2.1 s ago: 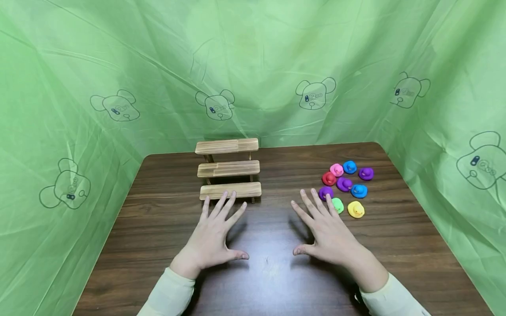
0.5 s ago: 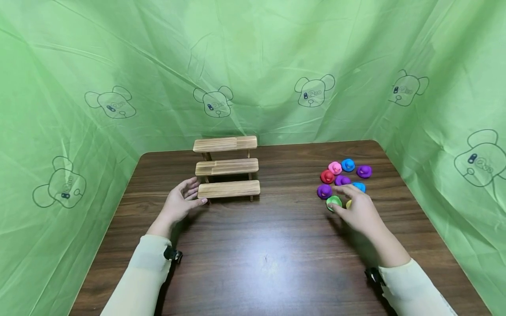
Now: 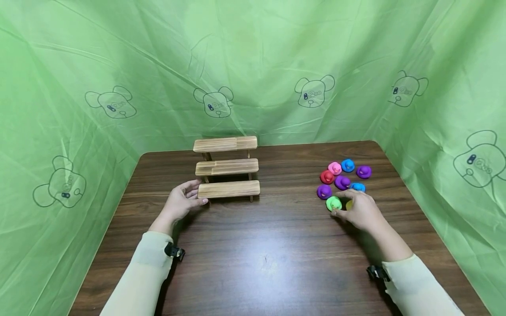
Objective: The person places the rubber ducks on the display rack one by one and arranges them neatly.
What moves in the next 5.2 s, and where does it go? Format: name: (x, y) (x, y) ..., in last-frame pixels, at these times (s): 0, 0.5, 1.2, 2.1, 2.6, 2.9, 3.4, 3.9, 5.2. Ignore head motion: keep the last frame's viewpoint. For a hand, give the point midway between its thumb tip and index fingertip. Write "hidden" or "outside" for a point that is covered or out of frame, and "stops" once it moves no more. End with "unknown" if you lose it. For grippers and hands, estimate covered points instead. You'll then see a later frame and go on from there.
green rubber duck: (334, 204) (332, 205) (332, 203) (292, 185) (256, 186) (238, 186) (219, 186) (208, 187) (209, 188)
right hand: (333, 205) (334, 206) (331, 204) (291, 188) (253, 188) (236, 189) (216, 188) (204, 189) (216, 189)

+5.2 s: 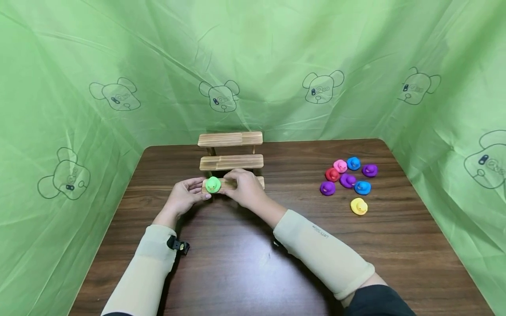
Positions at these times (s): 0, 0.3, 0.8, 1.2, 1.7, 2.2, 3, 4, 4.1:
purple rubber duck: (327, 188) (327, 188) (327, 188) (327, 188) (327, 188) (327, 189) (324, 185) (302, 179) (299, 179)
right hand: (220, 185) (237, 180) (275, 176) (305, 175) (327, 181) (329, 186) (325, 185) (304, 179) (300, 178)

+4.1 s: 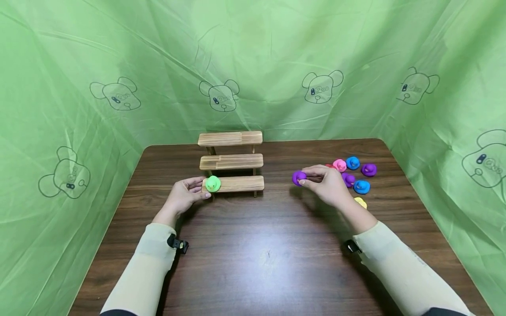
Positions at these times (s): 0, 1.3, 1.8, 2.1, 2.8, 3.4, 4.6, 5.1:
purple rubber duck: (299, 178) (247, 183) (238, 184) (234, 184) stops
right hand: (300, 177) (246, 182) (237, 182) (232, 183) (229, 183) (229, 182) (300, 171) (327, 167)

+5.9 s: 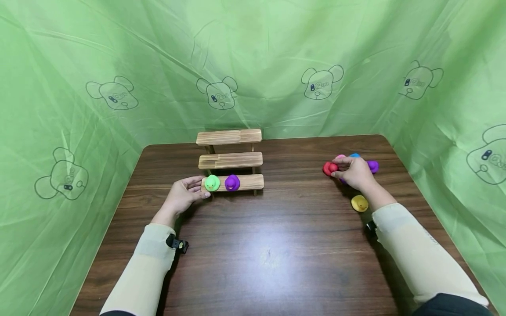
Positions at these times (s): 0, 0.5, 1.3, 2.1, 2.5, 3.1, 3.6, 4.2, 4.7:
red rubber duck: (330, 169) (329, 168) (319, 165) (296, 173) (279, 177) (258, 181) (251, 181) stops
right hand: (333, 168) (332, 167) (321, 165) (298, 172) (279, 176) (256, 180) (249, 180) stops

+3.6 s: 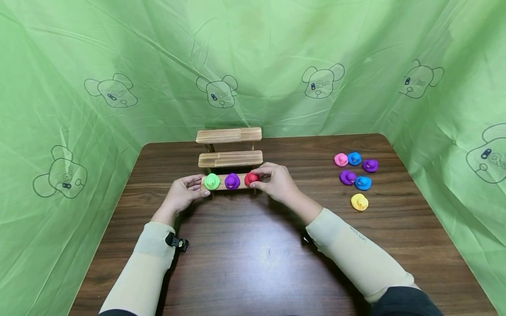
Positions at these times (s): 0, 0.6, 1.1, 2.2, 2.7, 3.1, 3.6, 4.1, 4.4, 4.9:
right hand: (249, 179) (248, 181) (248, 181) (281, 175) (310, 172) (335, 167) (349, 171) (349, 178) (349, 177) (342, 170)

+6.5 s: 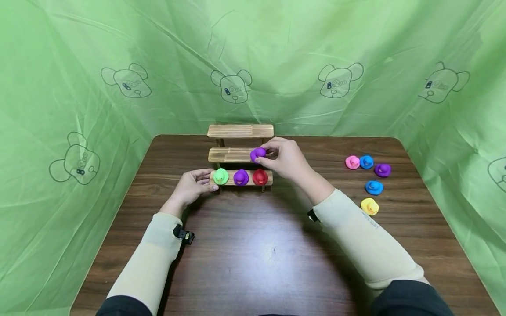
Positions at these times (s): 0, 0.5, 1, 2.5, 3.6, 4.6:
purple rubber duck: (258, 154) (241, 154) (230, 153) (222, 154) stops
right hand: (256, 155) (237, 154) (224, 154) (219, 154) (292, 157) (366, 171)

